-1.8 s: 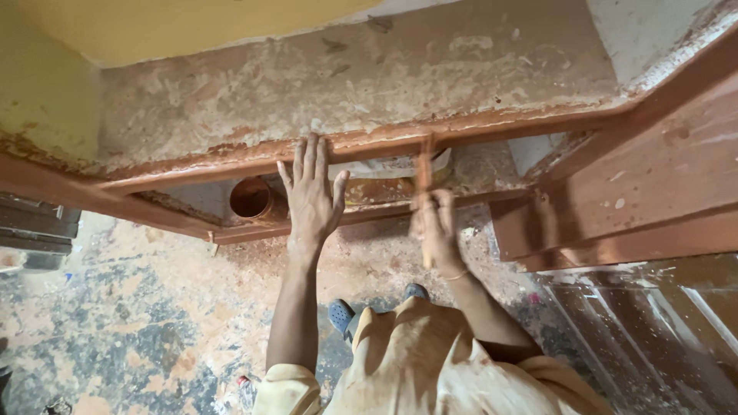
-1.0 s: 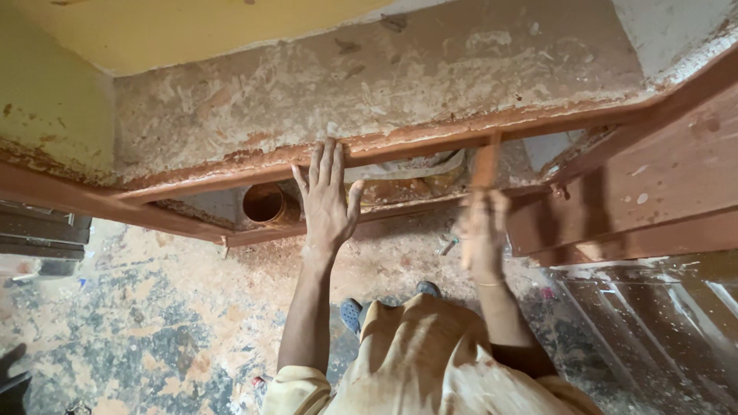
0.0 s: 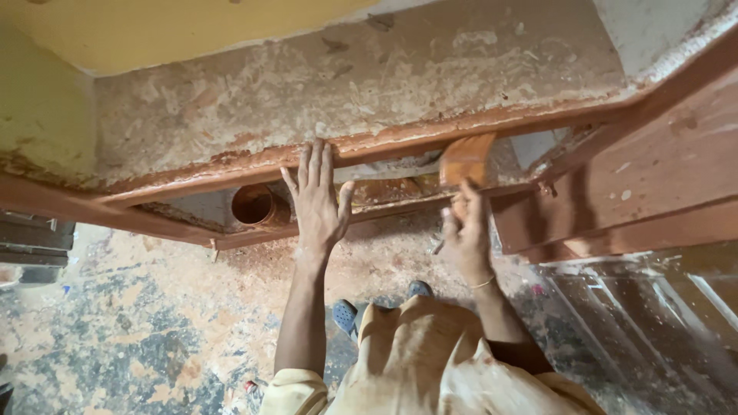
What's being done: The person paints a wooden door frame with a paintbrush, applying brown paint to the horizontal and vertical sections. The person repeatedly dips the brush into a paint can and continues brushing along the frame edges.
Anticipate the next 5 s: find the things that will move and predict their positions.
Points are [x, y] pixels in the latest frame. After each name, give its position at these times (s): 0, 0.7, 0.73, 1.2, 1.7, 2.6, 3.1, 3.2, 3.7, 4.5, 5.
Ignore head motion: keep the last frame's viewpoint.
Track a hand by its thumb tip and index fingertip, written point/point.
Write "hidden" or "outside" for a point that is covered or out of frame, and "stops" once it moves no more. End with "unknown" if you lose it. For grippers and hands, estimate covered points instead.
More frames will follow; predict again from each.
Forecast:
wide paintbrush with wooden handle: [462, 179] [525, 174] [529, 172] [374, 215] [546, 178] [491, 176] [468, 178] [427, 188] [424, 183] [530, 166] [466, 170]
right hand: [449, 209]/[463, 183] [501, 207]/[519, 180] [504, 206]/[524, 178] [391, 245]/[383, 214] [514, 209]/[538, 180] [479, 212]/[493, 180] [458, 215]/[471, 184] [427, 224]/[432, 192] [426, 216]/[427, 183] [508, 200]/[531, 168] [449, 200]/[465, 171]

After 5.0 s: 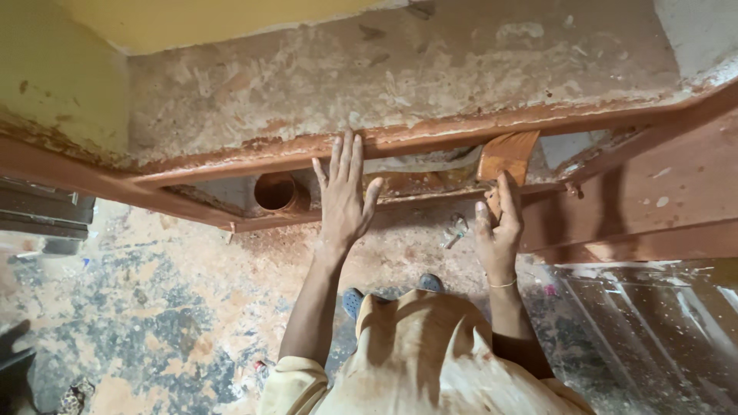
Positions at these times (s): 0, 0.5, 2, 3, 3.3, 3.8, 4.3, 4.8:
wide paintbrush with wooden handle: [502, 173] [415, 181] [348, 195] [389, 192] [308, 218] [511, 193] [360, 203] [527, 178]
left hand: [380, 179]/[354, 139] [287, 188]/[263, 155] [280, 190]/[262, 155] [277, 193]/[259, 154] [271, 189]/[258, 153] [275, 185]/[260, 152] [276, 182]/[263, 154] [280, 181]/[265, 154]
right hand: [481, 203]/[501, 174] [397, 214]/[411, 182] [339, 234]/[348, 203] [376, 227]/[386, 195] [322, 251]/[316, 222] [477, 220]/[505, 194] [369, 240]/[363, 223] [497, 211]/[523, 183]

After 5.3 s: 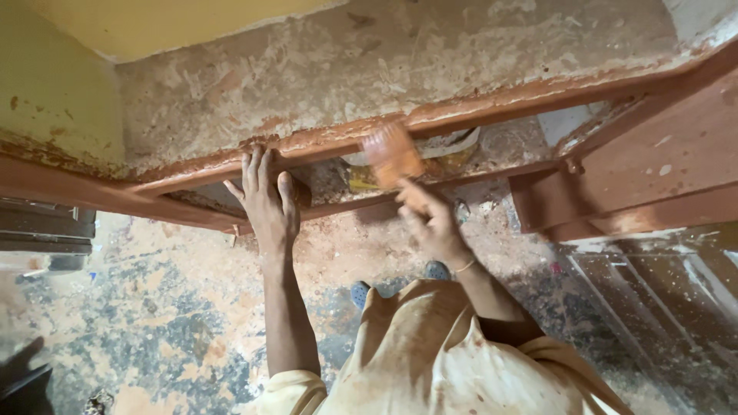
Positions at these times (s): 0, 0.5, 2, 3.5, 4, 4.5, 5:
wide paintbrush with wooden handle: [400, 171] [582, 134] [456, 175] [636, 152] [436, 185] [628, 155] [412, 186]
left hand: [283, 173]/[268, 151] [292, 168]/[264, 146] [372, 164]/[342, 136] stops
right hand: [405, 208]/[401, 181] [557, 170]/[578, 138] [459, 211]/[455, 183] [602, 173]/[600, 164] [442, 218]/[434, 212] [599, 178]/[598, 177] [416, 221]/[411, 218]

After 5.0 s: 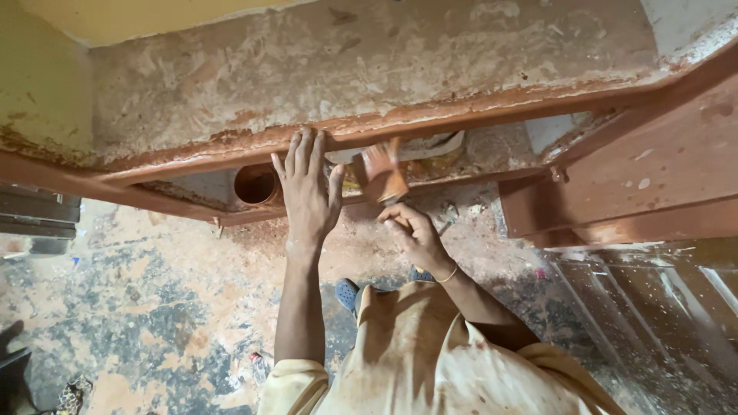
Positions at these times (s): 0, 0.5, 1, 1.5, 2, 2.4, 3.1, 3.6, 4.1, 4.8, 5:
wide paintbrush with wooden handle: [387, 187] [527, 175] [365, 189] [495, 194] [341, 183] [263, 198] [252, 208] [392, 187] [315, 200] [496, 176] [459, 171]
left hand: [341, 166]/[319, 134] [348, 173]/[323, 134] [348, 179]/[322, 133] [255, 184]/[224, 147] [179, 189]/[159, 162] [171, 191]/[160, 164] [170, 193]/[159, 166] [168, 189]/[161, 164] [162, 179]/[169, 163] [167, 180]/[166, 164] [170, 182]/[168, 163]
right hand: [390, 223]/[385, 220] [504, 199]/[500, 196] [366, 225]/[364, 209] [479, 233]/[516, 206] [336, 222]/[338, 191] [281, 245]/[273, 206] [262, 249]/[259, 212] [384, 229]/[403, 195] [325, 242]/[329, 208] [474, 221]/[501, 185] [443, 218]/[469, 180]

